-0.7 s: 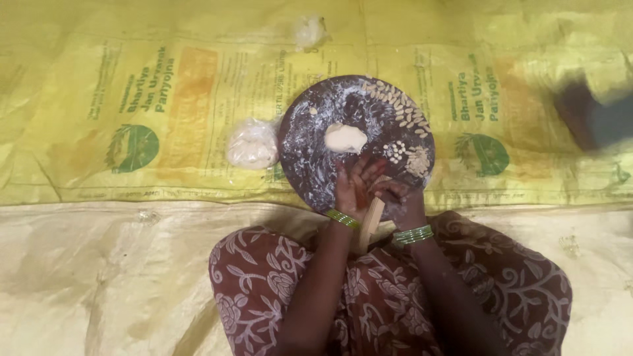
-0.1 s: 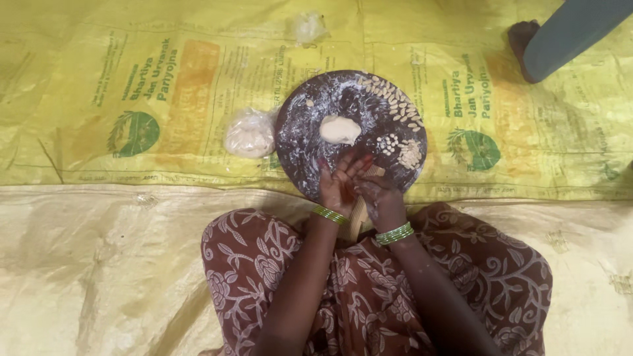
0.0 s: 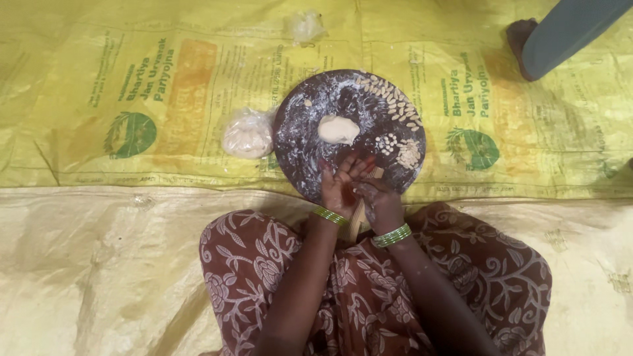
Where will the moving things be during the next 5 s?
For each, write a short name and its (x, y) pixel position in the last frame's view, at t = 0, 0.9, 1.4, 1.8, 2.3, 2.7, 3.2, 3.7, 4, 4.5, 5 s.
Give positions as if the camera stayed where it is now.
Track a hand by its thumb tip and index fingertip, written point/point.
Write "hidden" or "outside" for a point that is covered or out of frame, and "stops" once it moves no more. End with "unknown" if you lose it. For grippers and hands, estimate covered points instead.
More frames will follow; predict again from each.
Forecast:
small pinch of dough: hidden hidden hidden (367, 179) (375, 173) (374, 175) (374, 167) hidden hidden hidden hidden
left hand: (319, 163)/(358, 154) (313, 161)/(350, 152) (312, 160)/(349, 151) (349, 162)/(356, 161) (372, 175)/(377, 166) (371, 175)/(373, 169) (365, 171)/(365, 170) (341, 163)/(344, 149) (334, 165)/(348, 150) (322, 158)/(338, 142) (309, 159)/(342, 145)
right hand: (362, 187)/(355, 181) (352, 197)/(342, 173) (347, 194)/(340, 191) (368, 180)/(365, 177) (381, 171)/(376, 173) (378, 173)/(377, 174) (373, 177)/(372, 175) (358, 205)/(344, 186) (353, 196)/(339, 173) (353, 197)/(337, 178) (345, 195)/(335, 188)

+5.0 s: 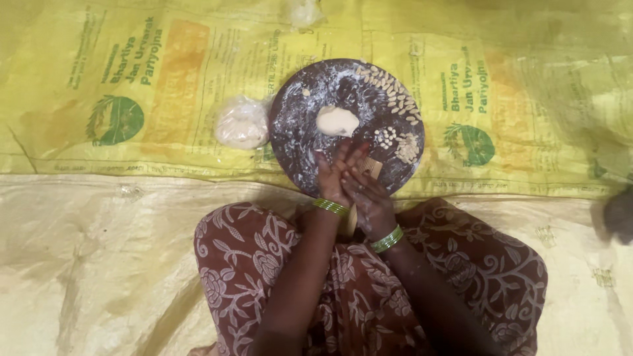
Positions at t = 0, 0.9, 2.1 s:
left hand: (314, 152)/(348, 138) (338, 150)/(344, 157) (357, 187)/(352, 178)
right hand: (352, 190)/(343, 183) (402, 152)/(399, 143) (359, 135)/(355, 132)

